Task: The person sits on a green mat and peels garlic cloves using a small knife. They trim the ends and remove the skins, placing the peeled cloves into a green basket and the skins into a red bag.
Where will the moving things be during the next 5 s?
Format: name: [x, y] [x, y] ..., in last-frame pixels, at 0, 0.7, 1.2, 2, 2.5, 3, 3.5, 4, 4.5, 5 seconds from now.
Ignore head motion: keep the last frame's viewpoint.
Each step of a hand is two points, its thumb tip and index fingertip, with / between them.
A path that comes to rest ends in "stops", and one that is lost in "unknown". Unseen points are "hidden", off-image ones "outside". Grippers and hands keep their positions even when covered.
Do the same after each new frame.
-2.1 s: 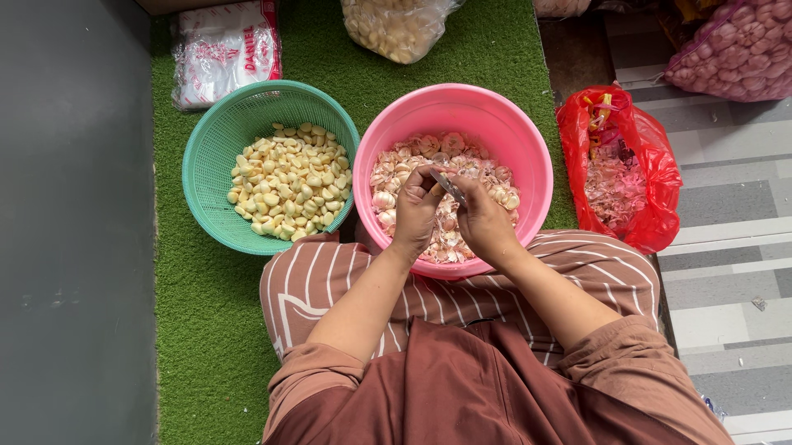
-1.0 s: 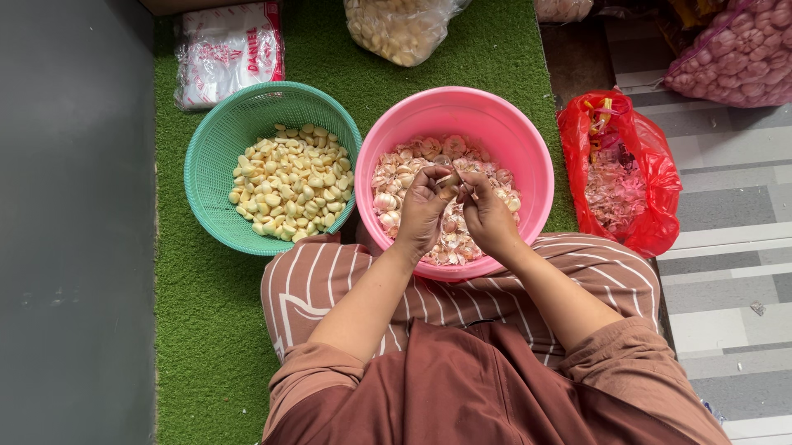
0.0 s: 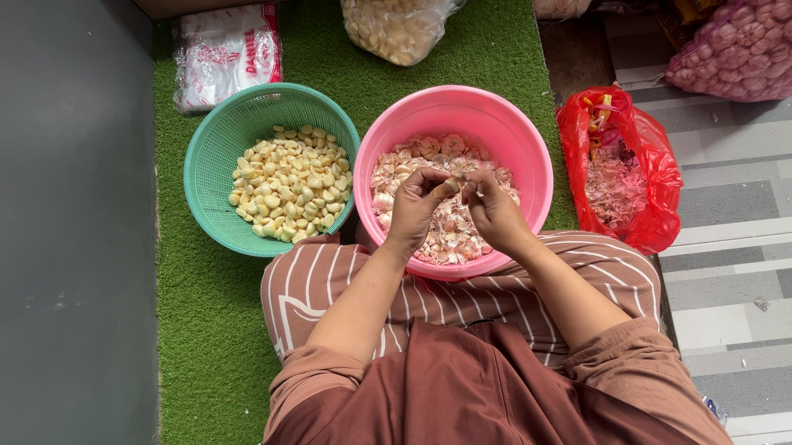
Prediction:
small knife: [465, 184] [468, 179] [468, 187] [477, 184] [479, 187] [475, 178] stops
garlic clove: [452, 184] [442, 174] [434, 175] [442, 175] [410, 162] hidden hidden hidden hidden hidden
left hand: [450, 187]/[447, 178] [440, 180]/[438, 164] [430, 176]/[434, 169] [446, 185]/[444, 171] [413, 164]/[407, 160] [304, 153]/[287, 144] [460, 251]/[475, 211] [438, 194]/[442, 196] [438, 197]/[454, 188] [443, 223]/[449, 217]
right hand: [471, 200]/[466, 185] [479, 194]/[467, 184] [469, 193]/[474, 196] [476, 192]/[481, 164] [479, 196]/[481, 173] [476, 193]/[472, 185] [475, 193]/[477, 173] stops

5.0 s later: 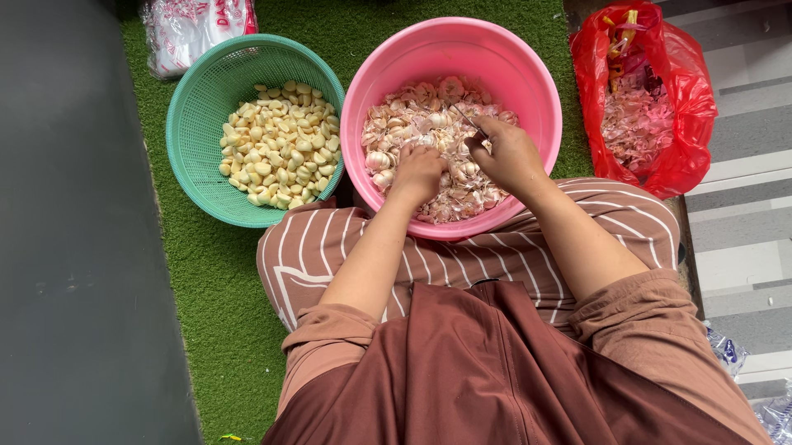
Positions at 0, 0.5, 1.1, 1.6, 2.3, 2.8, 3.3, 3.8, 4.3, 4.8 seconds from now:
small knife: [470, 122] [470, 124] [480, 110] [488, 110] [447, 134] [456, 122] [461, 121] [468, 113] [461, 138] [460, 130]
garlic clove: hidden [442, 162] [454, 147] [448, 136] [433, 135] [446, 135] [448, 128] [438, 128] [449, 133] [448, 133]
left hand: [438, 179]/[445, 172] [444, 169]/[450, 161] [453, 164]/[458, 141] [445, 135]/[451, 131] [442, 138]/[439, 135] [446, 139]/[449, 133] [454, 141]/[449, 132] [433, 129]/[441, 123] [447, 138]/[449, 131] [447, 139]/[448, 133]
right hand: [471, 143]/[473, 121] [471, 146]/[470, 118] [462, 149]/[461, 138] [465, 146]/[465, 136] [464, 156]/[455, 122] [462, 151]/[456, 136] [467, 152]/[463, 138] [471, 140]/[466, 135] [468, 156]/[457, 123] [470, 153]/[460, 130]

